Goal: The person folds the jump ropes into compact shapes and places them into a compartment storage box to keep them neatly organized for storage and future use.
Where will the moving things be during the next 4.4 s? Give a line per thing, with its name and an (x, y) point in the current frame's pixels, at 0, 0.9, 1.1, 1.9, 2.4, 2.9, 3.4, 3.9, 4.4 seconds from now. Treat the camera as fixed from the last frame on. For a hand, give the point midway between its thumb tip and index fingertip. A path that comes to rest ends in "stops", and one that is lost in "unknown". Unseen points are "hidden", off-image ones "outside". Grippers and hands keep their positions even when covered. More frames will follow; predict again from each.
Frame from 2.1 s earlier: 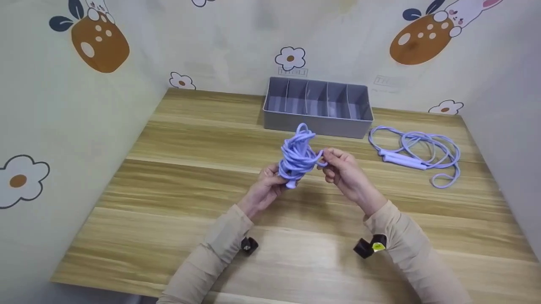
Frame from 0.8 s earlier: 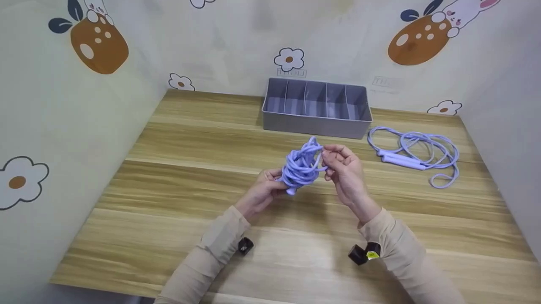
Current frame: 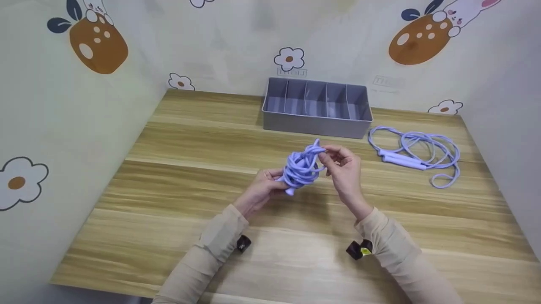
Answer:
lavender jump rope: (302, 167) (303, 172) (305, 171) (302, 178) (303, 184) (306, 175) (308, 180) (305, 166) (306, 163)
left hand: (290, 182) (289, 184) (291, 184) (287, 192) (285, 198) (289, 190) (296, 197) (293, 183) (292, 177)
right hand: (317, 154) (322, 160) (325, 159) (318, 167) (325, 173) (325, 165) (321, 168) (315, 162) (321, 158)

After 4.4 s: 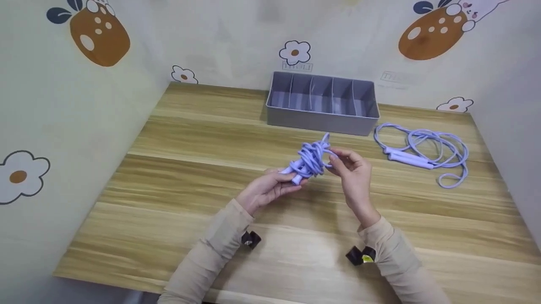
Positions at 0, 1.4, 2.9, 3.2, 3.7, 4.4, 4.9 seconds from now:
lavender jump rope: (310, 160) (301, 151) (323, 84) (323, 86) (321, 89) stops
left hand: (295, 175) (296, 169) (318, 100) (316, 108) (313, 109) (309, 108) (296, 110)
right hand: (327, 156) (322, 148) (333, 89) (329, 90) (325, 94) (319, 105) (323, 100)

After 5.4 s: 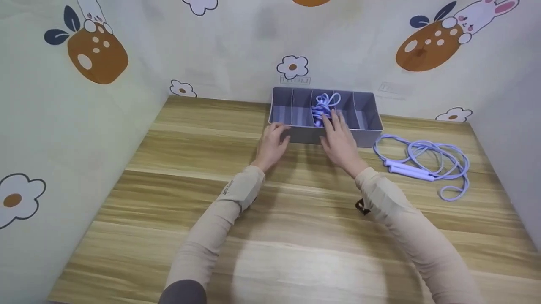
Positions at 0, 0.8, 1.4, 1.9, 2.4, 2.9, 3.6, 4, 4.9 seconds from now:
left hand: (286, 134) (281, 140) (289, 150) (296, 166) unknown
right hand: (320, 127) (360, 148) (375, 163) (390, 172) (400, 182) (405, 186) (417, 187) (420, 187) (430, 192)

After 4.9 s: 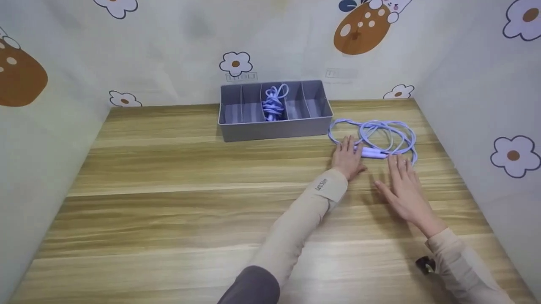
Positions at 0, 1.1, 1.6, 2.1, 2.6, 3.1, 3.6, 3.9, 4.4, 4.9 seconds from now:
lavender jump rope: (377, 144) (376, 145) (375, 147) (369, 146) (358, 145) (332, 165) (282, 143) (276, 145) (270, 157) (277, 175)

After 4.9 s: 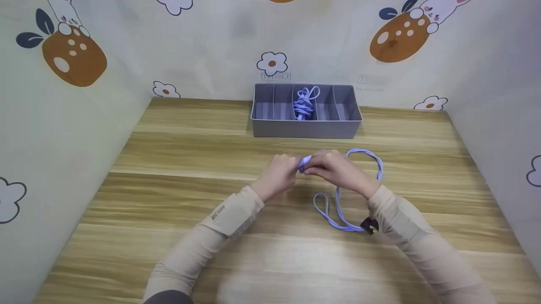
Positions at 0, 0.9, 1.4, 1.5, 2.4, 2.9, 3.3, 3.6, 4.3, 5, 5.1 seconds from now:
lavender jump rope: (308, 166) (324, 183) (321, 181) (319, 182) (317, 178) (300, 144) (286, 126) (280, 125) (301, 155) (319, 171) (316, 168)
left hand: (292, 171) (301, 173) (299, 170) (298, 170) (296, 166) (276, 140) (264, 128) (258, 129) (275, 149) (299, 167) (295, 164)
right hand: (301, 175) (305, 169) (302, 164) (301, 166) (298, 160) (305, 155) (308, 163) (311, 174) (309, 176) (315, 139) (317, 139)

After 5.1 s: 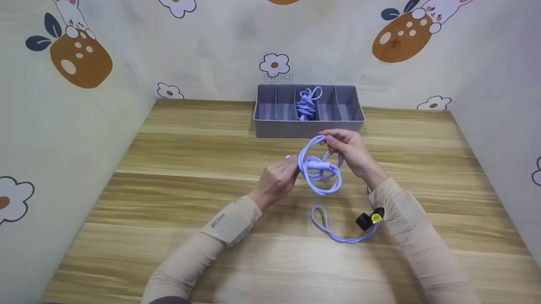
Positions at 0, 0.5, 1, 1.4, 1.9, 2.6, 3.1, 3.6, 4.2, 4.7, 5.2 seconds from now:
lavender jump rope: (318, 168) (294, 142) (256, 117) (251, 117) (267, 117) (295, 143) (310, 161) (318, 172) (319, 176) (301, 152) (273, 126)
left hand: (298, 164) (278, 148) (251, 128) (244, 129) (248, 131) (269, 146) (288, 158) (301, 167) (300, 171) (281, 153) (262, 139)
right hand: (319, 139) (321, 150) (316, 158) (321, 155) (312, 156) (301, 162) (302, 154) (305, 147) (304, 149) (312, 156) (316, 157)

